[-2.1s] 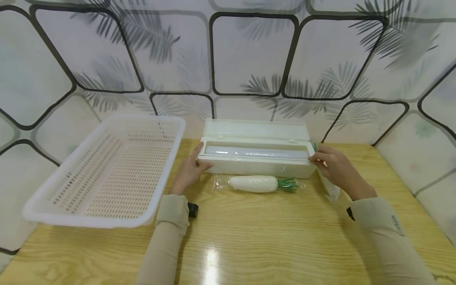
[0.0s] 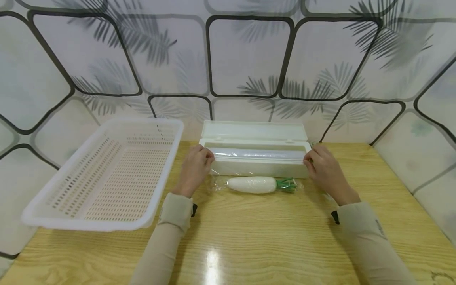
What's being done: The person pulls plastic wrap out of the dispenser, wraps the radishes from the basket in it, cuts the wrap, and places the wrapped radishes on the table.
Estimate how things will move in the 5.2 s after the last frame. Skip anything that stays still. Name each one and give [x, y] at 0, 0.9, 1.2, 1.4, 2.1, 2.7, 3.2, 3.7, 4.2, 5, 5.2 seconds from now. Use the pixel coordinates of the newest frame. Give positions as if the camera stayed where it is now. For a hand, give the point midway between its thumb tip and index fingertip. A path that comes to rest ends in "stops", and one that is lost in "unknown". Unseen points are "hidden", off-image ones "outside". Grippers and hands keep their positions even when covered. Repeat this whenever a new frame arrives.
clear plastic wrap sheet: [257, 174] [258, 175] [258, 175] [258, 175] [258, 179] [257, 185] stops
left hand: [214, 160] [212, 160] [211, 159] [212, 161] [212, 173] [212, 197] [214, 199] [225, 179] [229, 182] [225, 176] [224, 176]
right hand: [305, 161] [307, 161] [307, 161] [307, 162] [309, 170] [306, 182] [292, 191] [289, 179] [288, 178] [286, 188] [285, 188]

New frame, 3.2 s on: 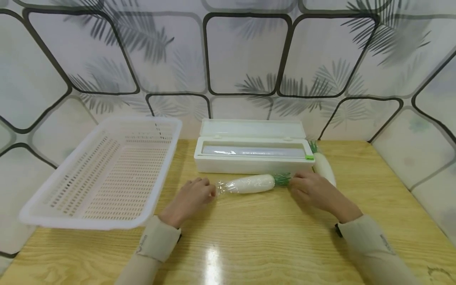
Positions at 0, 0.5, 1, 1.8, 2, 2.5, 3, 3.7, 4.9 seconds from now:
white radish with green leaves: [256, 184] [255, 179] [256, 180] [254, 181] [253, 182] [254, 176] [256, 171] [259, 173] [333, 166]
clear plastic wrap sheet: [254, 184] [254, 179] [255, 180] [253, 181] [253, 182] [253, 175] [255, 171] [258, 173] [332, 168]
left hand: [213, 197] [224, 177] [227, 180] [224, 174] [222, 174] [226, 176] [220, 172] [226, 170] [314, 188]
right hand: [290, 189] [287, 176] [286, 176] [285, 186] [284, 186] [288, 172] [295, 165] [300, 166] [352, 142]

